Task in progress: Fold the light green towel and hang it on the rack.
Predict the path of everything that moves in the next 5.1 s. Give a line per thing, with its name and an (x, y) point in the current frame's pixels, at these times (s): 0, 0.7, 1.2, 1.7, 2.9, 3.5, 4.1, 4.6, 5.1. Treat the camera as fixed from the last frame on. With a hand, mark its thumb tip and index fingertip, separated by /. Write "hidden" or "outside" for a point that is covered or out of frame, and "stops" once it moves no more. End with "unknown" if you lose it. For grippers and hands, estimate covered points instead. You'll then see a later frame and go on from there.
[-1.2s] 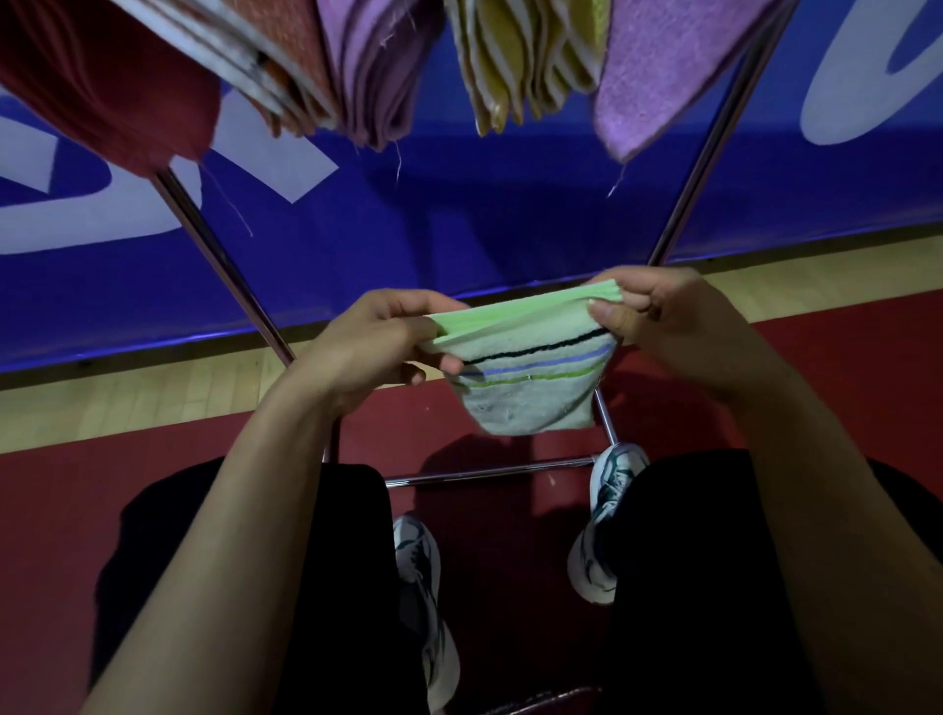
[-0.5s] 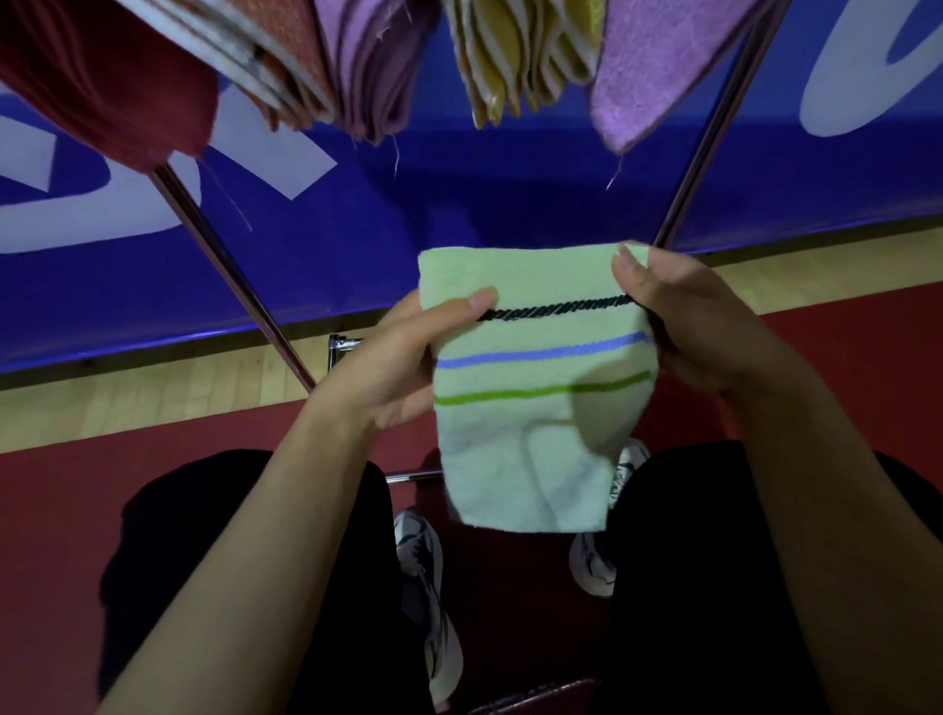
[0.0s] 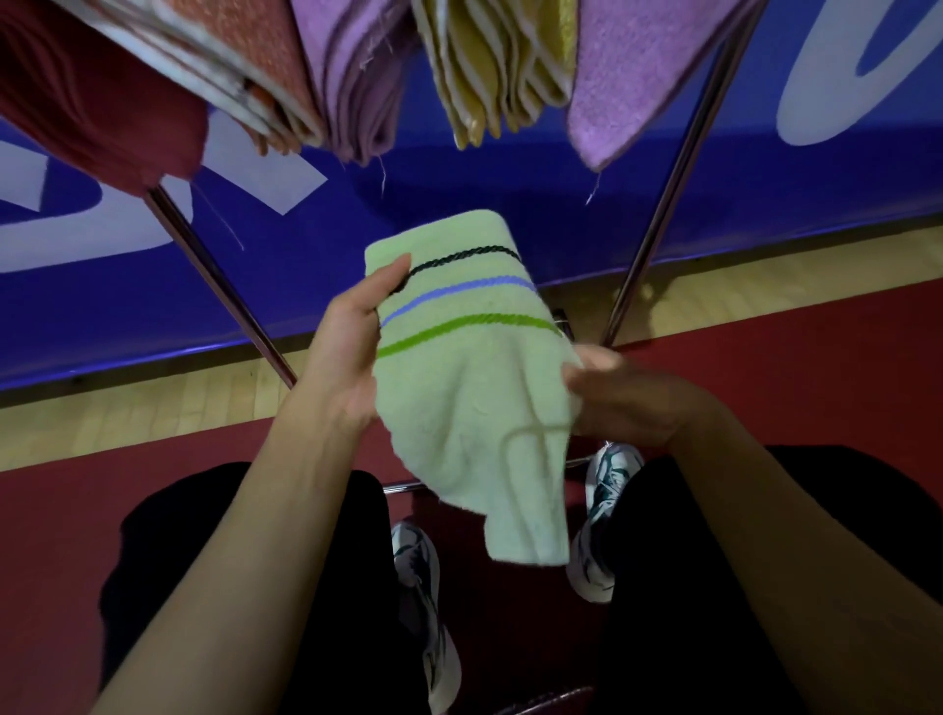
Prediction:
light green towel: (474, 383) (526, 368) (511, 375) (510, 381) (560, 382) (568, 377) (567, 386) (571, 402) (539, 412)
left hand: (418, 270)/(464, 267) (459, 316)/(457, 279) (447, 308)/(459, 298) (466, 361)/(459, 346) (487, 407)/(486, 408) (500, 380)/(495, 382) (511, 390)/(492, 390) (480, 389)/(481, 394) (460, 372)/(469, 372)
right hand: (529, 370)/(507, 370) (572, 299)/(547, 294) (564, 312)/(545, 279) (557, 366)/(555, 347) (582, 330)/(567, 318) (584, 338)/(589, 329) (569, 356)/(579, 347) (579, 372)/(568, 313) (569, 383)/(595, 385)

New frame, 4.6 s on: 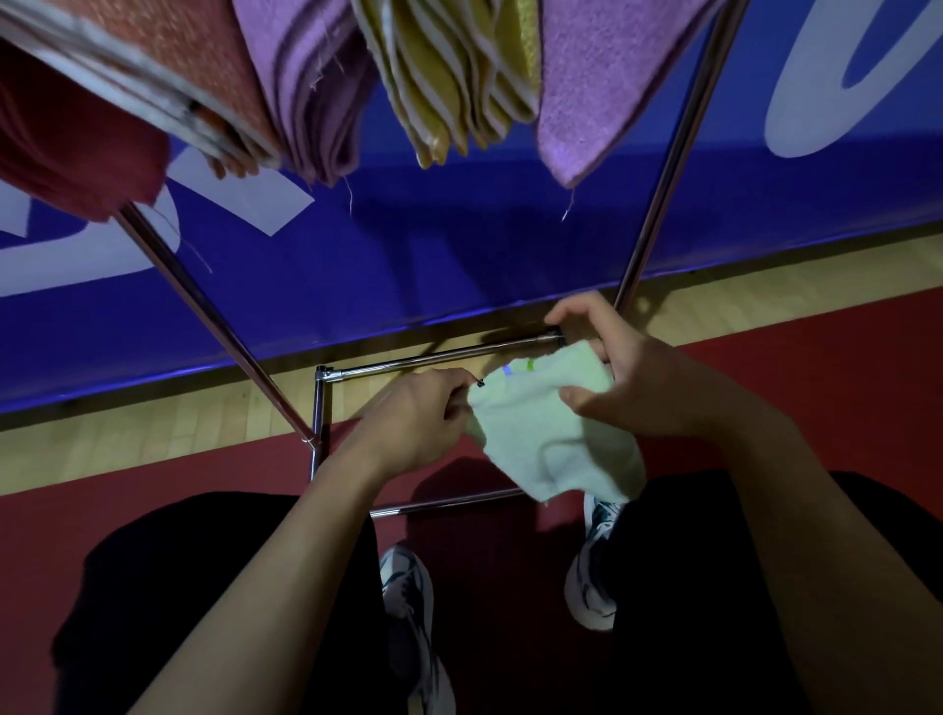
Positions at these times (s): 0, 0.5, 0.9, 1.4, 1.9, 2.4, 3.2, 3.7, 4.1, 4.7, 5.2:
light green towel: (556, 425) (523, 435) (534, 450) (620, 478) outside outside outside outside outside outside hidden
left hand: (462, 411)/(463, 416) (443, 394)/(451, 393) (452, 378)/(458, 391) (572, 323)/(613, 289) outside unknown
right hand: (562, 393)/(549, 332) (552, 404)/(581, 406) (553, 377)/(590, 395) (668, 252)/(670, 312) unknown

